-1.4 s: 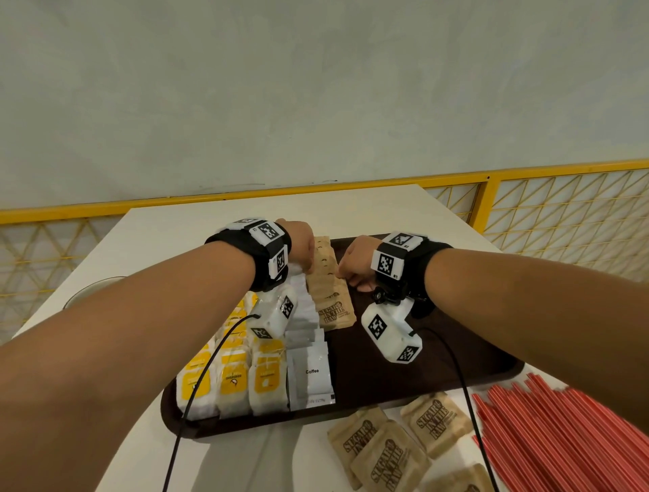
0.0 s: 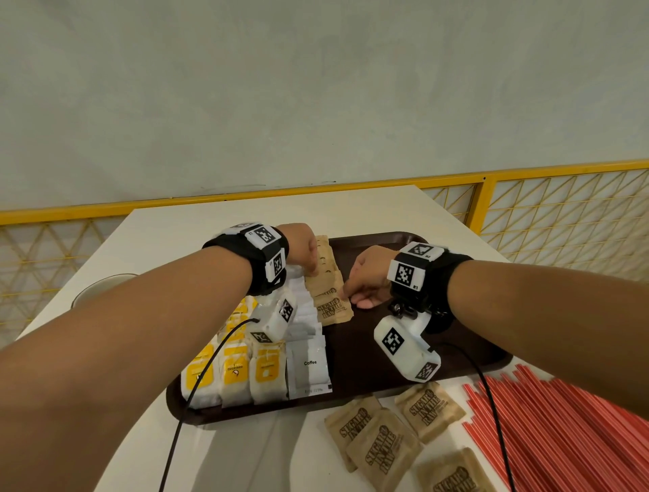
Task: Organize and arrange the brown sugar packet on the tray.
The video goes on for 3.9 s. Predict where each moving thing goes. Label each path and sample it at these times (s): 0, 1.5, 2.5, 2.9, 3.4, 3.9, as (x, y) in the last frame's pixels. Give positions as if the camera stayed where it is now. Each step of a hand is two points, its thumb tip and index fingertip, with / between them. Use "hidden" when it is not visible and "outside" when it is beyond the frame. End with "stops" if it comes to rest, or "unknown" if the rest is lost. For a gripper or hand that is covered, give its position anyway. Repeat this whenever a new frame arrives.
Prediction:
bunch of brown sugar packets: (404, 441) (432, 470) (381, 437) (409, 461) (490, 355) (462, 363)
left hand: (317, 271)/(313, 267) (377, 465)/(385, 447) (327, 479)/(318, 434) (352, 430)/(353, 434) (437, 438)/(429, 419) (404, 427)/(401, 413)
right hand: (343, 298)/(349, 290) outside/(413, 471) outside/(397, 481) outside (507, 404)/(476, 388) (486, 414)/(448, 389)

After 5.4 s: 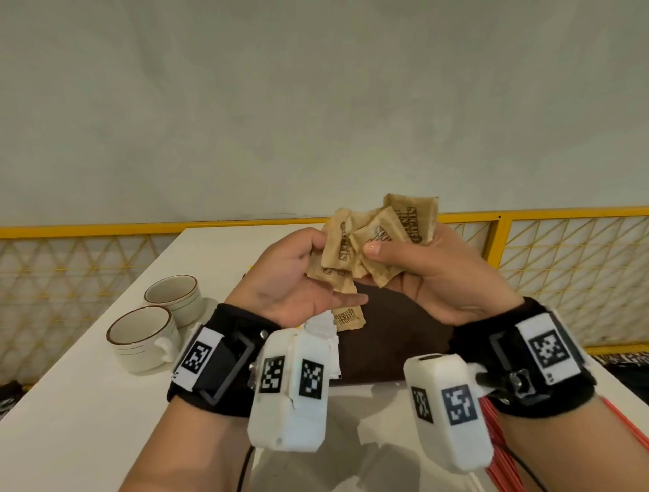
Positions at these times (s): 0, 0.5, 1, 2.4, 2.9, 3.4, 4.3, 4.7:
bunch of brown sugar packets: (373, 239) (397, 214) (385, 221) (378, 239) (372, 254) (365, 256) (350, 269) (346, 267)
left hand: (336, 244)/(371, 246) (335, 233)/(339, 235) (345, 221)/(350, 212) (337, 232)/(355, 231) (357, 251)/(365, 250) (352, 258)/(354, 254) (347, 254)/(352, 254) (351, 265)/(351, 253)
right hand: (369, 251)/(352, 228) (387, 220)/(381, 201) (376, 227)/(373, 208) (372, 244)/(369, 225) (366, 263)/(362, 245) (386, 237)/(381, 229) (379, 250)/(372, 240) (391, 233)/(392, 235)

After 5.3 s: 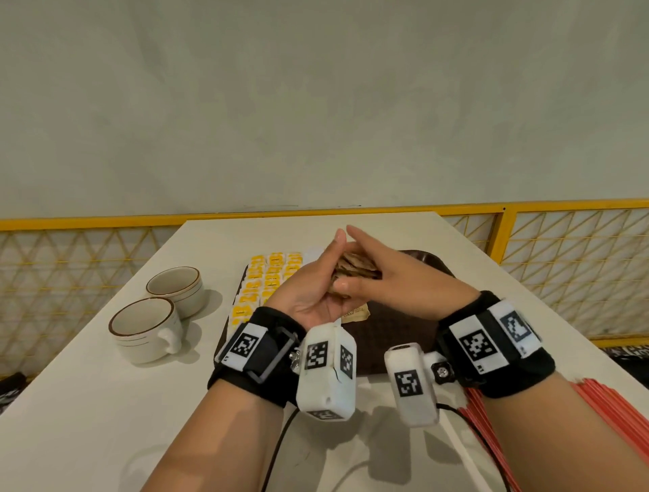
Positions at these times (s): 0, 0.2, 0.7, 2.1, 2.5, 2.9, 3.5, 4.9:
bunch of brown sugar packets: (355, 266) (348, 281) (341, 283) (347, 273) (349, 277) (349, 268) (346, 266) hidden
brown sugar packet: hidden hidden hidden hidden hidden hidden (358, 270) (370, 301)
left hand: (345, 230)/(374, 254) (333, 228)/(373, 266) (322, 223)/(365, 260) (367, 256)/(373, 262) (363, 252)/(378, 258) (372, 261)/(377, 252) (367, 276)/(374, 248) (350, 292)/(350, 294)
right hand: (332, 284)/(340, 227) (344, 302)/(330, 239) (335, 266)/(318, 255) (328, 300)/(330, 262) (322, 298)/(330, 264) (335, 302)/(331, 257) (360, 282)/(344, 242) (371, 306)/(369, 298)

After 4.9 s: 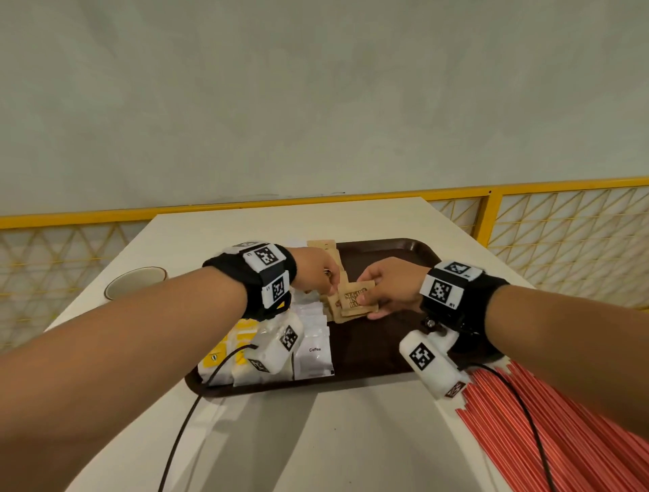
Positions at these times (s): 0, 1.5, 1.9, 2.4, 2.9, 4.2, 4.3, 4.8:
brown sugar packet: (357, 298) (344, 317) (344, 321) (344, 321) (344, 321) hidden hidden hidden
brown sugar packet: hidden hidden hidden (318, 267) (320, 260) (359, 328) (358, 331) (354, 340)
left hand: (335, 288)/(336, 290) (327, 288)/(333, 289) (336, 271)/(339, 249) (329, 242)/(347, 251) (312, 206)/(346, 244) (335, 304)/(335, 309) (335, 305)/(335, 309) (341, 307)/(331, 308)
right hand: (358, 301)/(356, 293) (362, 317)/(359, 303) (357, 287)/(360, 283) (319, 274)/(322, 243) (316, 265)/(324, 246) (358, 327)/(350, 302) (361, 332)/(351, 296) (369, 336)/(360, 310)

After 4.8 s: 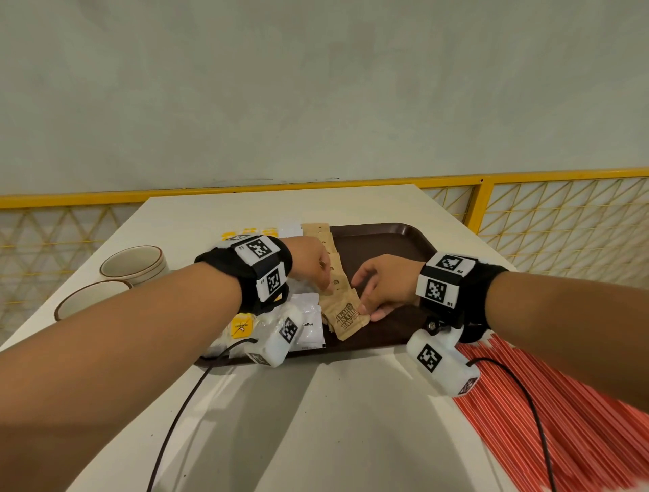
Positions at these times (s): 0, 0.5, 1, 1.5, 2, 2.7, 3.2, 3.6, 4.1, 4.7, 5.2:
brown sugar packet: hidden hidden hidden hidden hidden hidden (327, 255) (358, 298) (348, 326) stops
left hand: (333, 286)/(324, 287) (330, 297)/(327, 296) (328, 292)/(328, 286) (316, 270)/(314, 268) (328, 301)/(321, 286) (306, 259)/(313, 261) (335, 228)/(347, 219) (341, 278)/(339, 287) (335, 304)/(327, 303) (323, 291)/(323, 296) (313, 281)/(312, 282)
right hand: (360, 313)/(352, 289) (353, 317)/(358, 291) (353, 333)/(333, 309) (347, 315)/(331, 299) (351, 315)/(328, 301) (360, 328)/(332, 320) (334, 257)/(324, 253) (362, 302)/(359, 297) (365, 324)/(358, 306) (358, 326)/(359, 303) (358, 308)/(364, 303)

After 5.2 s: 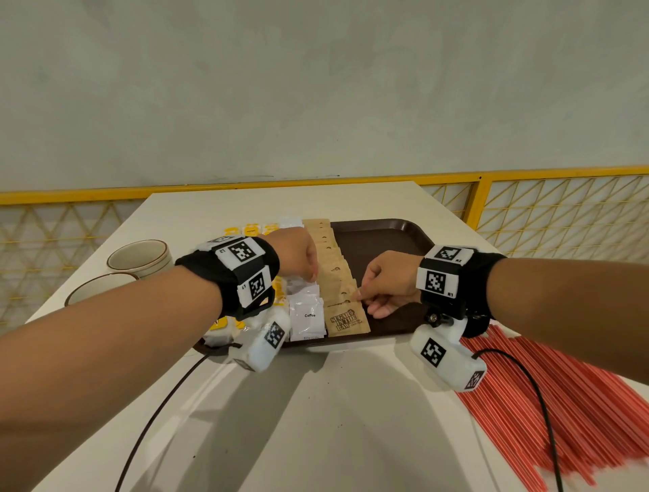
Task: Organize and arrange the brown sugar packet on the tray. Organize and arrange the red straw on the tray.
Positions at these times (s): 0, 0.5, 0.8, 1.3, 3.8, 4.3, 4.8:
bundle of red straws: (556, 383) (556, 383) (556, 383) (556, 383) (517, 355) (518, 320) (358, 340)
left hand: (316, 274)/(315, 275) (309, 270)/(306, 272) (309, 270)/(307, 273) (274, 233)/(273, 244) unknown
right hand: (359, 300)/(365, 295) (364, 290)/(360, 286) (364, 297)/(357, 289) (343, 278)/(342, 273) (494, 369)/(502, 364) (491, 345)/(494, 337) (321, 365)/(329, 335)

